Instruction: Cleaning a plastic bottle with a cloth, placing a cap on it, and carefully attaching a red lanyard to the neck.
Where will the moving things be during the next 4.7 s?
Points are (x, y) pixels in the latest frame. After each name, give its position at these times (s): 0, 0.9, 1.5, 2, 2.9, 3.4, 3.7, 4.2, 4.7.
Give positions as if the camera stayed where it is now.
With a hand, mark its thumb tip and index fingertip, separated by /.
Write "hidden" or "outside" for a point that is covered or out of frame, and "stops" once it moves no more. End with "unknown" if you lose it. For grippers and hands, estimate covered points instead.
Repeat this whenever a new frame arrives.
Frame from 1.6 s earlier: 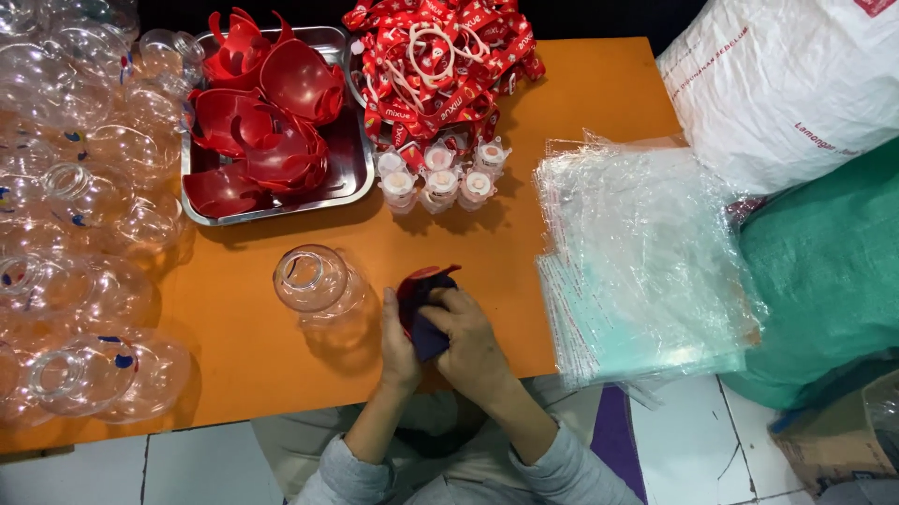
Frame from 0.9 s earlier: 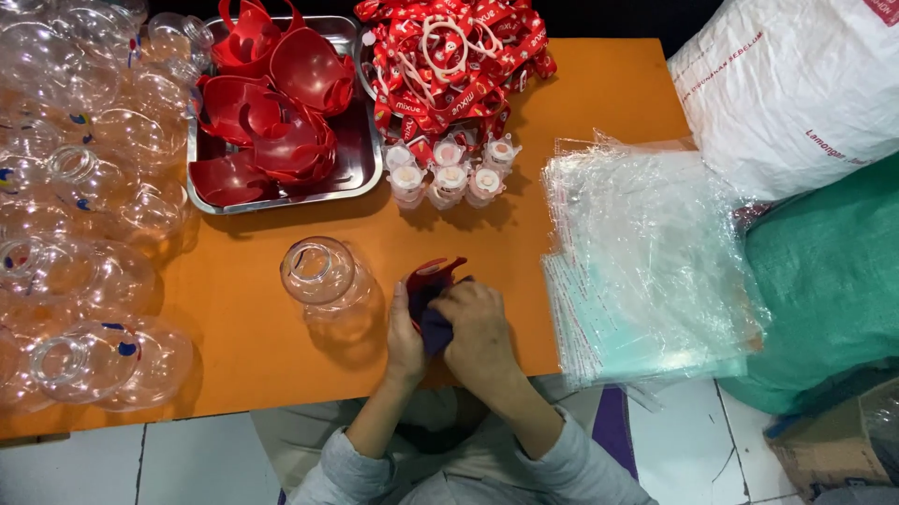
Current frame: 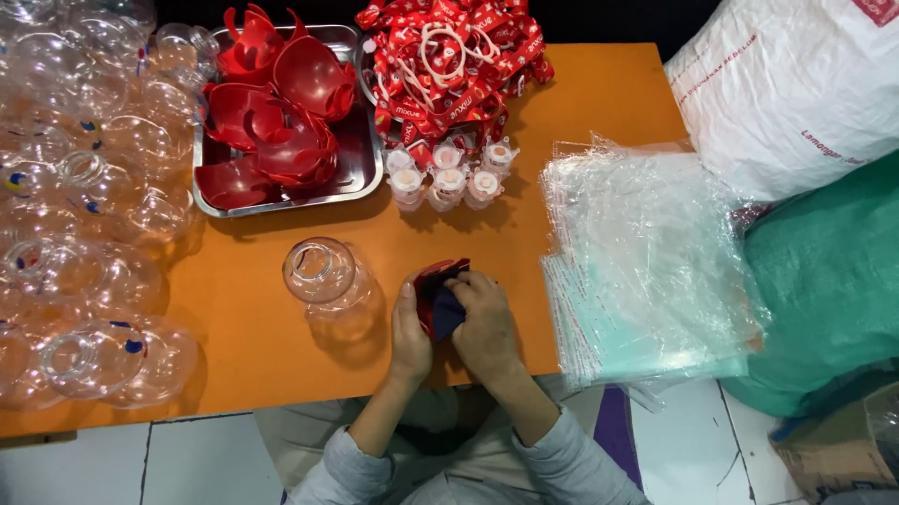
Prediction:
dark blue cloth: (445, 311) (427, 316) (474, 293) (477, 262) (445, 293) stops
red plastic cape-shaped cover: (431, 288) (429, 283) (425, 308) (431, 304) (440, 341) (432, 371) (424, 378) (403, 363) (365, 331)
left hand: (405, 284)/(441, 272) (395, 281)/(430, 275) (396, 272)/(428, 277) (391, 280)/(416, 279) (388, 317)/(435, 315) (392, 359)/(390, 336) (387, 355)/(387, 340) (405, 354)/(394, 333) (342, 325)/(263, 238)
right hand: (454, 296)/(443, 290) (449, 320)/(418, 308) (467, 271)/(471, 280) (461, 283)/(491, 234) (482, 309)/(463, 279) (464, 337)/(414, 318) (445, 345)/(399, 324) (391, 403)/(412, 311) (348, 363)/(384, 273)

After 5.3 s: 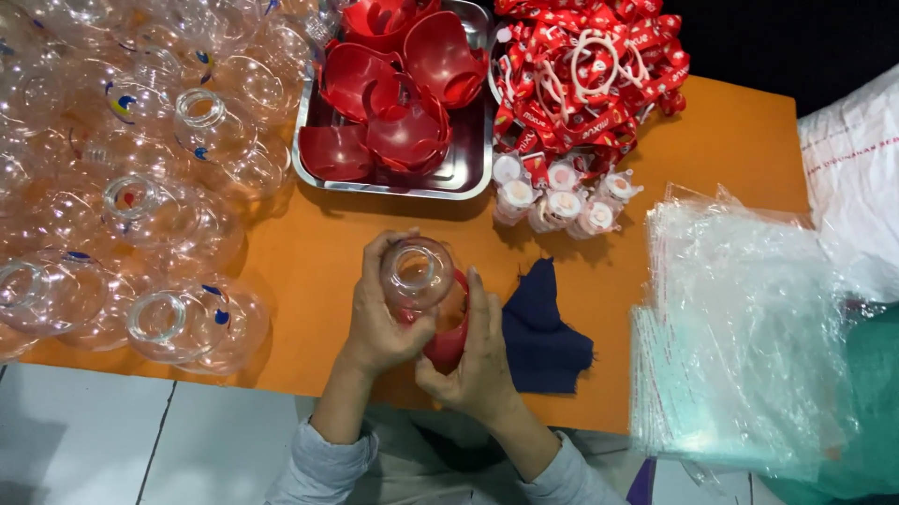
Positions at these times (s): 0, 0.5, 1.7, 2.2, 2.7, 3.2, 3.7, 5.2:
dark blue cloth: (542, 335) (542, 335) (525, 335) (553, 321) (538, 326) (544, 323) (544, 336) (593, 417)
red plastic cape-shaped cover: (447, 334) (437, 302) (457, 306) (473, 338) (479, 343) (479, 341) (470, 332) (495, 331)
clear plastic bottle: (417, 278) (440, 286) (452, 291) (454, 307) (462, 317) (465, 320) (461, 319) (489, 332)
left hand: (434, 312)/(406, 235) (454, 315)/(427, 242) (484, 332)/(415, 256) (486, 344)/(424, 263) (483, 347)/(438, 275) (485, 346)/(438, 273) (483, 341)/(431, 270) (492, 349)/(452, 268)
right hand: (422, 355)/(472, 273) (430, 326)/(485, 254) (503, 367)/(536, 327) (576, 339)/(591, 302) (542, 324)/(546, 321) (559, 300)/(596, 276) (551, 321)/(548, 313) (561, 169)/(587, 142)

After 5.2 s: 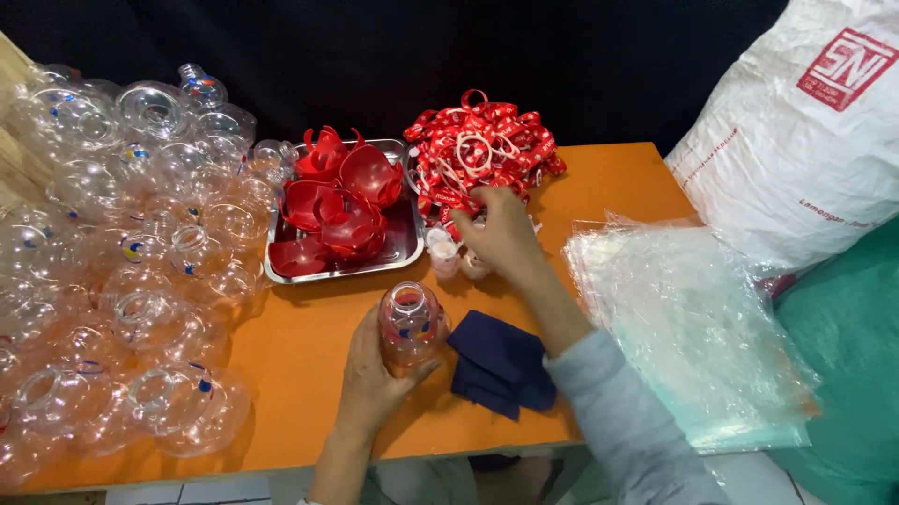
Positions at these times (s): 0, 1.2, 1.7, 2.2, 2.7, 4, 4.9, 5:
red lanyard with white ring: (473, 154) (480, 22) (481, 223) (469, 378) (471, 388) (459, 407) (468, 381) (469, 381)
left hand: (440, 363)/(390, 302) (438, 361)/(380, 300) (428, 396)/(359, 338) (443, 371)/(448, 351) (410, 385)/(424, 372) (407, 369)/(423, 353) (402, 403)/(398, 365) (394, 398)/(401, 379)
right hand: (453, 212)/(472, 193) outside (521, 59)/(518, 80) (492, 329)/(484, 327) (545, 350)/(521, 342) (499, 367)/(487, 373) (535, 337)/(529, 339) (536, 335)/(530, 335)

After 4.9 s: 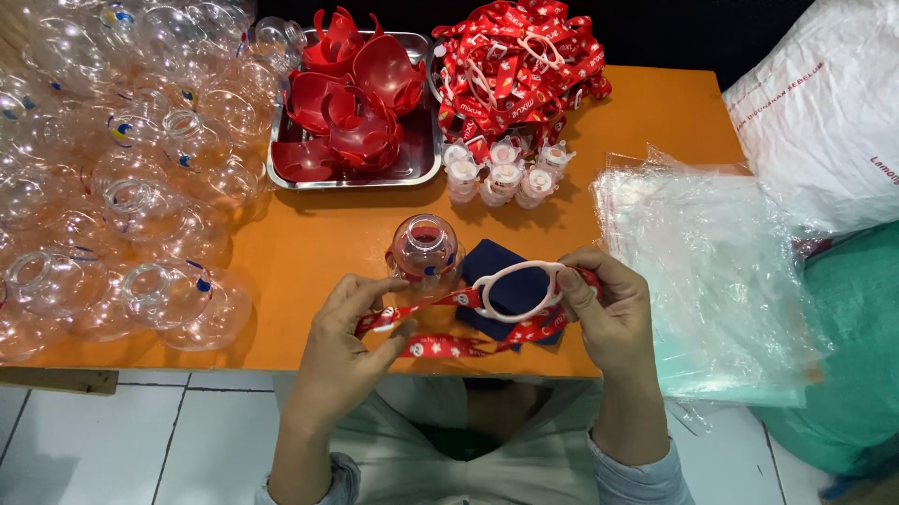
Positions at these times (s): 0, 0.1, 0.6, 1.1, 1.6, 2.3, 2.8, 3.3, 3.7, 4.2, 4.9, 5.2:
red lanyard with white ring: (485, 311) (485, 311) (479, 311) (456, 308) (468, 312) (458, 310) (437, 302) (429, 296) stops
left hand: (413, 325)/(411, 287) (404, 319)/(413, 301) (389, 319)/(401, 297) (330, 310)/(346, 275) (422, 356)/(403, 297) (450, 337)/(441, 286) (427, 266)/(417, 267) (419, 244)/(409, 247) (425, 277)/(409, 281) (408, 260)/(406, 252) (409, 241)/(414, 215) (395, 247)/(410, 240)
right hand: (563, 274)/(554, 276) (563, 272)/(555, 272) (566, 269)/(555, 265) (536, 284)/(529, 276) (509, 305)/(512, 284) (496, 307)/(494, 271) (464, 294)/(458, 316) (441, 274)/(445, 281) (446, 241)/(445, 246) (449, 245)/(453, 254) (458, 228)/(452, 231) (452, 228)/(455, 246)

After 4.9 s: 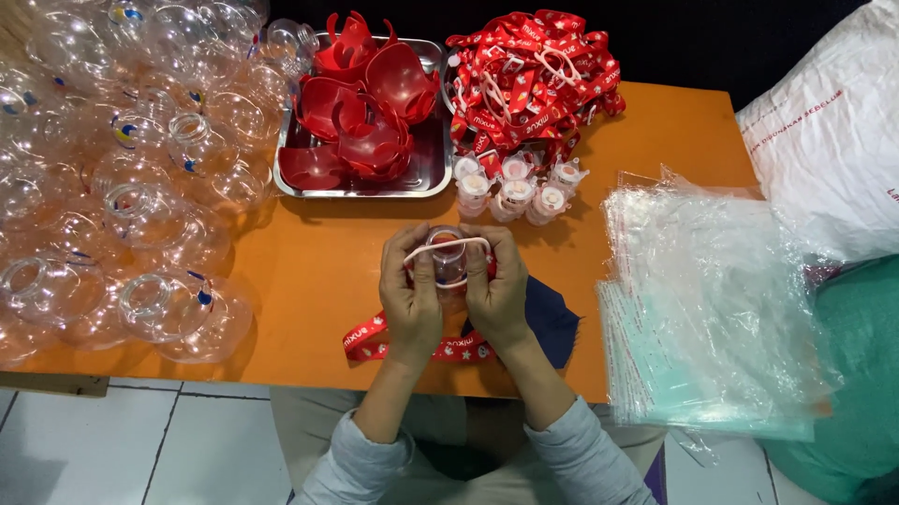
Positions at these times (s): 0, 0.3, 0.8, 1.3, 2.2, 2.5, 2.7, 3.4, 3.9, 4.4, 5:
red lanyard with white ring: (438, 311) (436, 314) (446, 317) (464, 311) (454, 312) (453, 314) (453, 315) (453, 320) (450, 324) (451, 337) (451, 340)
left hand: (421, 253)/(426, 227) (406, 259)/(421, 252) (425, 243)/(431, 231) (450, 245)/(448, 230) (430, 239)/(440, 215) (432, 242)/(441, 221) (432, 241)/(441, 222) (430, 238)/(442, 238) (424, 242)/(435, 243) (436, 253)/(436, 253) (425, 268)/(441, 243)
right hand: (472, 241)/(464, 244) (465, 241)/(466, 258) (483, 236)/(474, 252) (490, 244)/(478, 252) (487, 237)/(489, 245) (492, 235)/(487, 238) (494, 237)/(485, 236) (488, 227)/(480, 243) (492, 239)/(484, 252) (494, 255)/(489, 275) (503, 250)/(492, 252)

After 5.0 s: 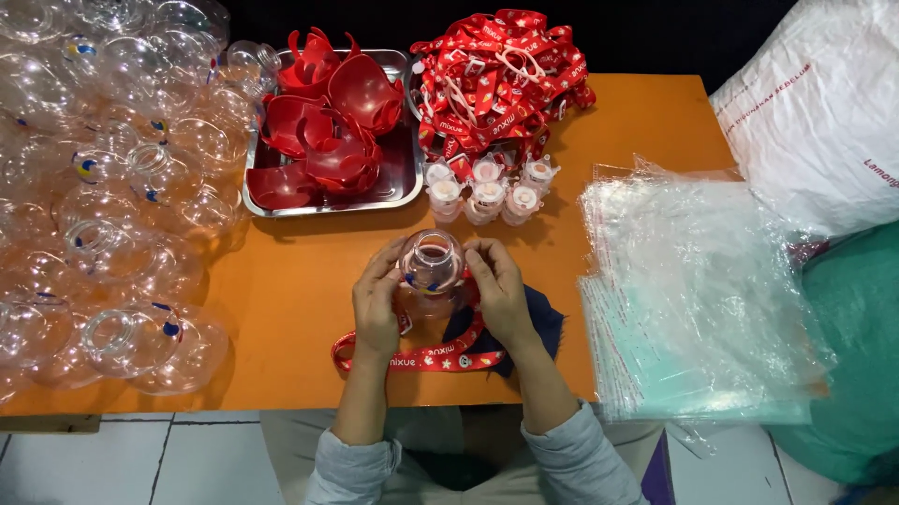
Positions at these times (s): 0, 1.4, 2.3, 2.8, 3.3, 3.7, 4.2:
red plastic cape-shaped cover: (431, 268) (423, 284) (404, 299) (403, 292) (400, 289) (395, 289) (390, 282)
clear plastic bottle: (431, 272) (416, 281) (412, 292) (405, 291) (403, 288) (397, 288) (390, 285)
red lanyard with white ring: (427, 345) (415, 349) (408, 357) (422, 351) (425, 350) (421, 353) (409, 353)
left hand: (395, 275)/(411, 248) (387, 301)/(381, 319) (435, 323)/(378, 252) (446, 328)/(393, 261) (441, 322)/(387, 259) (438, 323)/(382, 263) (445, 335)/(389, 268)
right hand: (472, 250)/(463, 253) (407, 315)/(427, 243) (427, 324)/(424, 249) (468, 286)/(437, 260) (473, 287)/(452, 298) (477, 292)/(459, 306) (415, 316)/(436, 238)

